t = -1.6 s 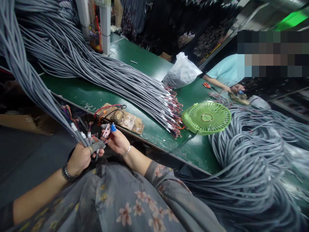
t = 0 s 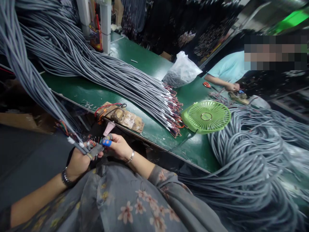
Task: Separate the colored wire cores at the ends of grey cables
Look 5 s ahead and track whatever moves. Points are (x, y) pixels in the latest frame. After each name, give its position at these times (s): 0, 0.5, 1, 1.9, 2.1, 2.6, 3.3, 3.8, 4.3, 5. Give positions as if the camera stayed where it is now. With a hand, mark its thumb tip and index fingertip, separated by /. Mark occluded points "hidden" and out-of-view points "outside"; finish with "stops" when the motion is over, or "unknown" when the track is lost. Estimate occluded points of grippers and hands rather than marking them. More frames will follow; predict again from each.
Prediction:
bunch of grey cables with colored wire ends: (81, 148) (76, 144) (81, 140) (78, 142) (80, 139) (82, 138) (80, 143) (79, 141) (82, 141) (77, 145)
left hand: (105, 149)/(99, 150) (102, 145)/(96, 146) (104, 142)/(100, 143) (104, 145)/(98, 146) (106, 143)/(100, 144) (104, 142)/(100, 143) (104, 145)/(98, 146) (103, 141)/(98, 142) (103, 142)/(98, 142) (102, 148)/(99, 146)
right hand: (100, 144)/(104, 143) (110, 126)/(108, 136) (113, 121)/(103, 132) (107, 123)/(106, 132) (107, 124)/(105, 132) (109, 118)/(105, 129) (114, 118)/(108, 131) (110, 118)/(103, 129) (111, 117)/(105, 128) (104, 155)/(103, 154)

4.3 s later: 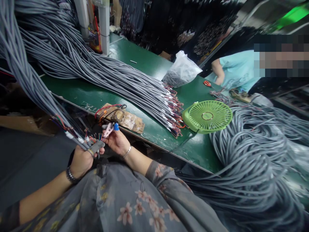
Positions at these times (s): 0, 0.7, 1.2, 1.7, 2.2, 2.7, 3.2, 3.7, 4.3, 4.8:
bunch of grey cables with colored wire ends: (82, 143) (77, 147) (100, 168) (42, 170) (101, 158) (98, 148) (98, 159) (2, 189) (85, 146) (86, 152)
left hand: (104, 143)/(99, 144) (102, 150)/(100, 148) unknown
right hand: (111, 118)/(105, 129) (105, 157)/(104, 155) (108, 159)/(106, 159) (117, 150)/(113, 150) (102, 151)/(98, 151) (83, 161)/(99, 157) (105, 165)/(95, 158) (102, 155)/(105, 157) (95, 160)/(99, 166) (97, 150)/(102, 149)

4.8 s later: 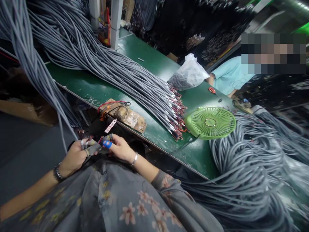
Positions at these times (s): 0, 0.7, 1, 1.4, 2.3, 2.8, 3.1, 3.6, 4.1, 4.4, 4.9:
bunch of grey cables with colored wire ends: (85, 145) (84, 144) (90, 144) (83, 141) (87, 144) (85, 144) (83, 144) (81, 142) (83, 144) (79, 143) (84, 133)
left hand: (103, 147)/(95, 153) (104, 146)/(98, 151) (108, 148)/(100, 155) (104, 144)/(98, 150) (105, 147)/(98, 153) (105, 145)/(98, 152) (104, 145)/(97, 151) (103, 142)/(96, 147) (104, 145)/(97, 149) (101, 143)/(95, 145) (105, 144)/(98, 147)
right hand: (96, 144)/(101, 144) (95, 141)/(104, 143) (96, 140)/(105, 142) (96, 141)/(107, 143) (94, 138)/(105, 142) (94, 139)/(104, 141) (94, 142)/(103, 142) (98, 138)/(107, 141) (97, 140)/(106, 140) (96, 141)/(105, 142) (109, 121)/(105, 131)

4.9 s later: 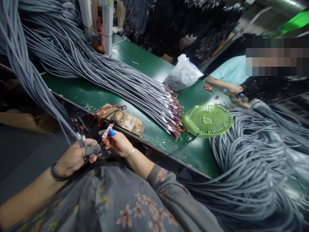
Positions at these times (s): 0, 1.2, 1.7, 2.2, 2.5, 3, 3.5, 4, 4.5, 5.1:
bunch of grey cables with colored wire ends: (81, 140) (82, 144) (84, 140) (81, 149) (80, 143) (84, 143) (76, 145) (81, 143) (83, 144) (86, 154)
left hand: (103, 150)/(97, 153) (104, 149)/(99, 153) (106, 146)/(100, 151) (104, 151)/(98, 153) (104, 146)/(98, 148) (106, 146)/(100, 149) (102, 146)/(94, 149) (104, 143)/(98, 146) (105, 145)/(99, 148) (106, 155)/(99, 157)
right hand: (107, 127)/(104, 136) (107, 123)/(105, 133) (110, 119)/(103, 129) (108, 121)/(104, 131) (107, 122)/(104, 132) (108, 122)/(104, 129) (107, 123)/(105, 133) (113, 123)/(106, 132) (110, 120)/(104, 129) (96, 150)/(102, 148)

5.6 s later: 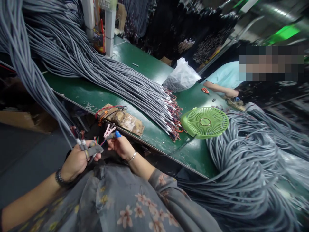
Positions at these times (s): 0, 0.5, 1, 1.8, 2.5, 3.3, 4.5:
bunch of grey cables with colored wire ends: (82, 144) (87, 139) (86, 142) (84, 148) (80, 144) (84, 152) (85, 141)
left hand: (104, 149)/(100, 153) (107, 147)/(101, 152) (108, 147)/(101, 152) (105, 149)/(99, 151) (103, 143)/(96, 146) (107, 151)/(99, 154) (108, 144)/(101, 148)
right hand: (110, 129)/(107, 139) (109, 120)/(104, 131) (111, 118)/(103, 130) (96, 145)/(103, 144) (112, 119)/(105, 132) (98, 146)/(103, 145) (110, 119)/(105, 130)

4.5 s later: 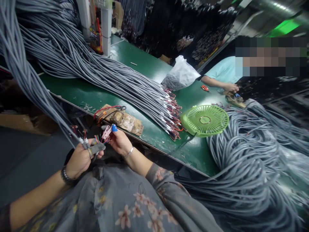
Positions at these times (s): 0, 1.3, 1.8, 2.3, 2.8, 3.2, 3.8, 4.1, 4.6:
bunch of grey cables with colored wire ends: (84, 143) (81, 150) (79, 150) (77, 151) (74, 149) (81, 141) (86, 142) (82, 146) (77, 143)
left hand: (107, 146)/(101, 149) (105, 150)/(97, 154) (103, 148)/(96, 153) (102, 149)/(92, 155) (99, 149)/(92, 152) (105, 147)/(98, 150) (107, 147)/(100, 152) (104, 151)/(98, 154) (104, 147)/(96, 150)
right hand: (109, 120)/(104, 131) (95, 144)/(103, 146) (98, 145)/(104, 146) (96, 145)/(102, 145) (108, 131)/(108, 140) (108, 120)/(105, 132) (107, 121)/(106, 131) (107, 120)/(104, 132) (107, 123)/(103, 133)

